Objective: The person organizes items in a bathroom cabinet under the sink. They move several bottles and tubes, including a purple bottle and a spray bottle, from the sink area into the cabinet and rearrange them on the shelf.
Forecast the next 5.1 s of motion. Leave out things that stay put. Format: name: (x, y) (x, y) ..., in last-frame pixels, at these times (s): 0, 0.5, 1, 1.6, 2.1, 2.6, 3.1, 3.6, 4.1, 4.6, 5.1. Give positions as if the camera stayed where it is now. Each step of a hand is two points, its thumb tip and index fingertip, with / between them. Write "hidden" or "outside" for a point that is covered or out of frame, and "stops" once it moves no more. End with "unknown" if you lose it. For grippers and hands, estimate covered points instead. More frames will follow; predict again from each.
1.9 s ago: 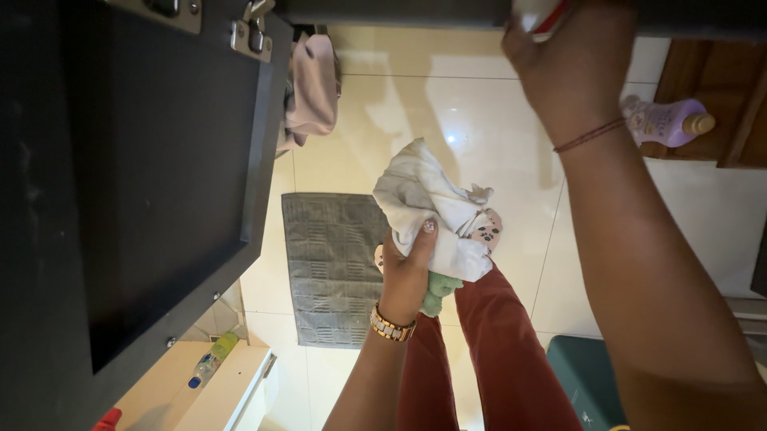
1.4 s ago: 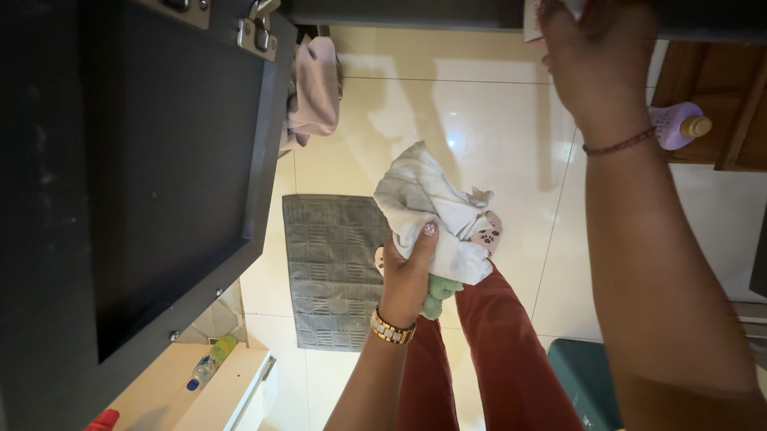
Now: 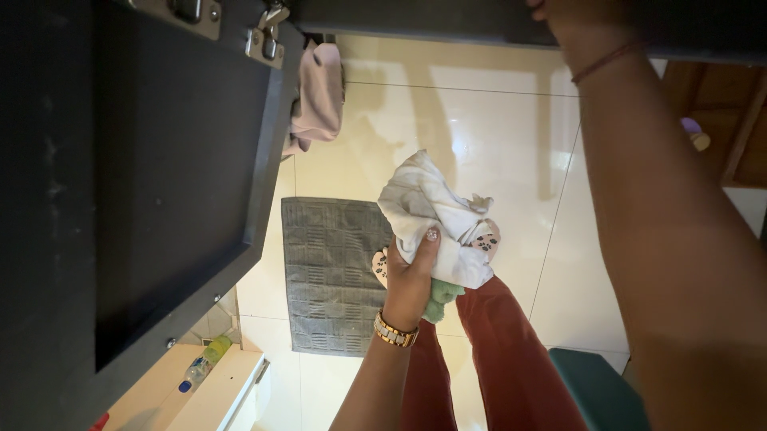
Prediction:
white cloth: (436, 220) (437, 190) (613, 119) hidden hidden hidden hidden hidden hidden hidden hidden
green cloth: (442, 298) (448, 275) (475, 274) (494, 267) (440, 285) (338, 311) (323, 370) hidden hidden hidden hidden
left hand: (432, 233)/(436, 224) (415, 214)/(430, 196) (461, 204)/(463, 178) (482, 207)/(482, 179) (416, 229)/(408, 201) (277, 265)/(276, 231) (337, 407)/(290, 327) unknown

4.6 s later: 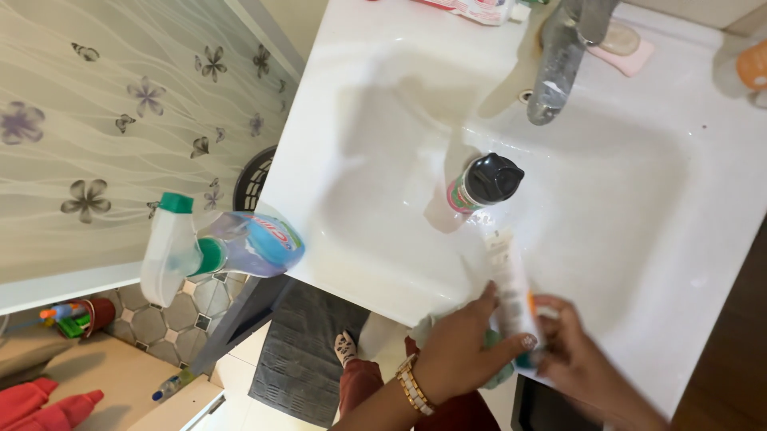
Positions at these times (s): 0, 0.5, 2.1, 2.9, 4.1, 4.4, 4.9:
green cloth: (485, 363) (445, 343) (353, 408) (383, 394) (394, 386) (393, 379) (394, 371)
white and orange tube with teal cap: (513, 297) (433, 278) (348, 372) (382, 364) hidden hidden hidden
green and pink aerosol can with black cap: (482, 184) (478, 168) (467, 266) hidden hidden hidden hidden
left hand: (525, 344)/(488, 288) (449, 299)/(436, 251) (360, 388)/(359, 358) (389, 373)/(376, 334) (401, 369)/(399, 343) (399, 362)/(396, 340) (386, 357)/(388, 340)
right hand: (530, 353)/(531, 298) (464, 189)/(504, 144) (500, 264)/(517, 255) (408, 349)/(412, 321) (553, 264)/(559, 259) (523, 278)/(528, 269) (393, 372)/(386, 354)

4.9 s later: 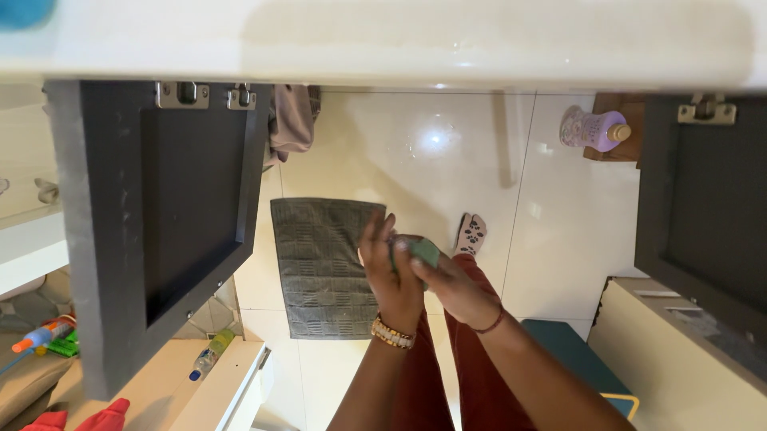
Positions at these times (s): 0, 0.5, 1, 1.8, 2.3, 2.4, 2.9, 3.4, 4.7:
green cloth: (419, 254) (421, 251) (407, 247) (388, 241) (354, 332) (343, 333) (335, 344) hidden hidden
left hand: (399, 240)/(391, 216) (416, 263)/(400, 228) (419, 263)/(395, 230) (398, 268)/(359, 240) (369, 318)/(353, 290) (358, 314)/(348, 292) (340, 271)/(367, 279) unknown
right hand: (418, 256)/(399, 239) (425, 259)/(423, 230) (546, 66)/(545, 61) (399, 248)/(405, 231) (375, 333)/(368, 334) (365, 343)/(362, 342) (363, 376)/(358, 345) outside unknown

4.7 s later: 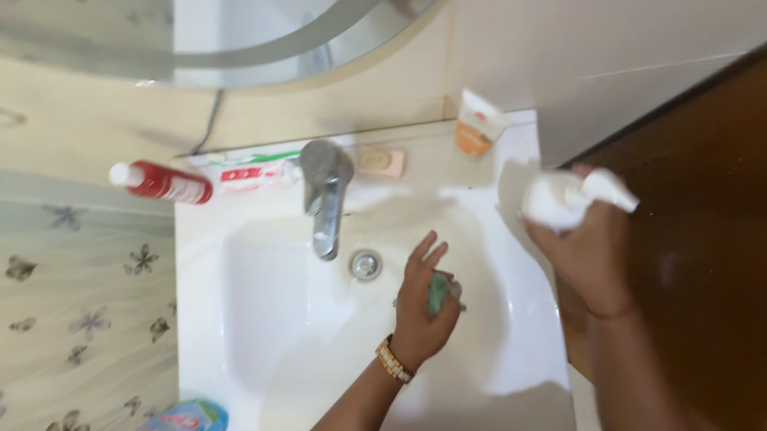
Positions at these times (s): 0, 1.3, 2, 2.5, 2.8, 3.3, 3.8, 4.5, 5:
green cloth: (440, 293) outside outside outside outside outside outside outside outside
white pump bottle: (569, 199) (393, 360) hidden hidden hidden hidden hidden hidden hidden
dark gray cabinet door: (540, 415) (540, 415) (540, 415) (540, 415) (540, 415) (540, 415) (540, 415) (520, 403) (466, 412)
left hand: (450, 297)/(446, 249) outside outside outside outside outside outside outside outside
right hand: (524, 227)/(569, 180) (377, 380)/(395, 364) (393, 331)/(402, 309) (398, 348)/(405, 325) (407, 329)/(417, 307) (382, 393)/(394, 367) outside outside outside

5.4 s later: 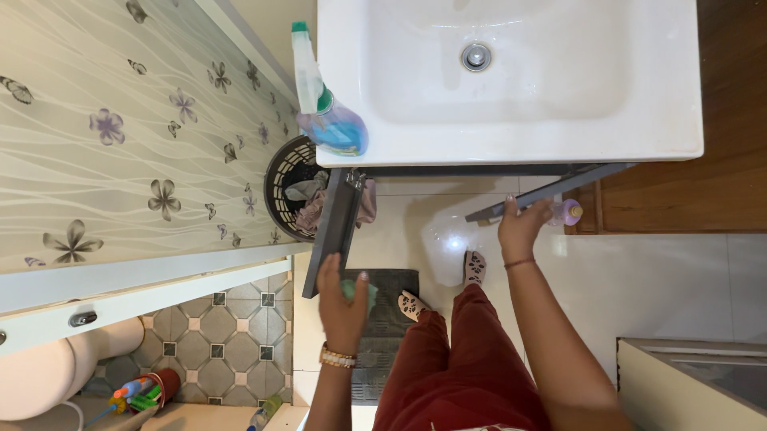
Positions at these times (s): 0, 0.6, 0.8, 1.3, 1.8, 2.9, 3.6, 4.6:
green cloth: (358, 293) (340, 325) (371, 328) (450, 302) (462, 288) (451, 286) (444, 283) (390, 291)
dark gray cabinet door: (334, 231) (336, 232) (356, 234) (402, 207) (413, 201) (427, 182) (415, 177) (390, 230)
dark gray cabinet door: (545, 194) (536, 177) (536, 177) (536, 177) (536, 177) (536, 177) (536, 177) hidden
left hand: (363, 274)/(334, 254) (338, 295)/(314, 287) (367, 296)/(353, 291) (459, 270)/(444, 245) (470, 255)/(448, 229) (454, 257)/(442, 236) (446, 256)/(428, 234) (438, 267)/(423, 264)
right hand: (510, 199)/(552, 196) (487, 205)/(525, 195) (459, 236)/(482, 220) (445, 244)/(450, 231) (467, 233)/(479, 216) (483, 197)/(481, 197) (472, 197)/(481, 175) (466, 209)/(473, 193)

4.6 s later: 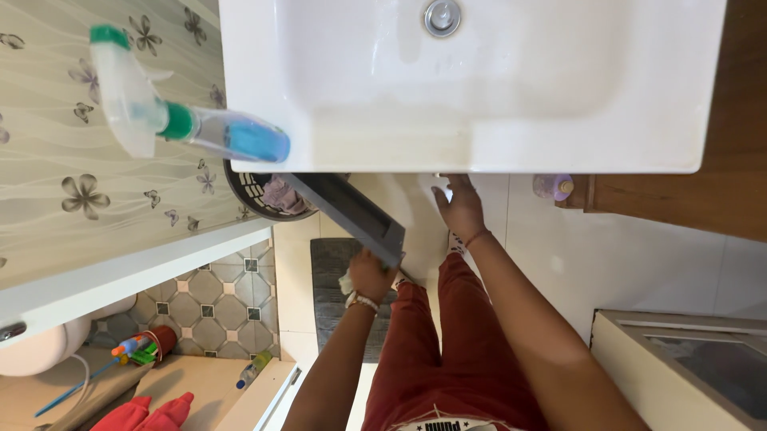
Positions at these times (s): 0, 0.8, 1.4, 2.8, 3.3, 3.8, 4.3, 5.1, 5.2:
green cloth: (349, 284) (335, 311) (325, 293) (585, 314) (560, 318) (536, 321) (511, 325) (425, 342) (406, 340)
purple bottle with gold cap: (552, 186) (552, 186) (552, 186) (552, 186) (565, 191) (571, 190) (570, 266) (470, 329) (451, 324)
dark gray cabinet door: (350, 215) (340, 209) (297, 210) (279, 221) stops
dark gray cabinet door: hidden (596, 226) (607, 245) stops
left hand: (402, 257)/(387, 252) (382, 270)/(367, 261) (312, 278)/(291, 276) (586, 291)/(577, 272) (595, 265)/(567, 238) (593, 258)/(566, 233) (561, 318)/(540, 289) (484, 346)/(458, 304) (466, 341)/(440, 300)
right hand: (435, 193)/(444, 173) (567, 294)/(582, 289) (527, 289)/(563, 285) (574, 252)/(582, 238) (558, 220)/(565, 198) (566, 206)/(566, 199) (572, 279)/(576, 267) (483, 350)/(478, 335) (461, 342)/(456, 322)

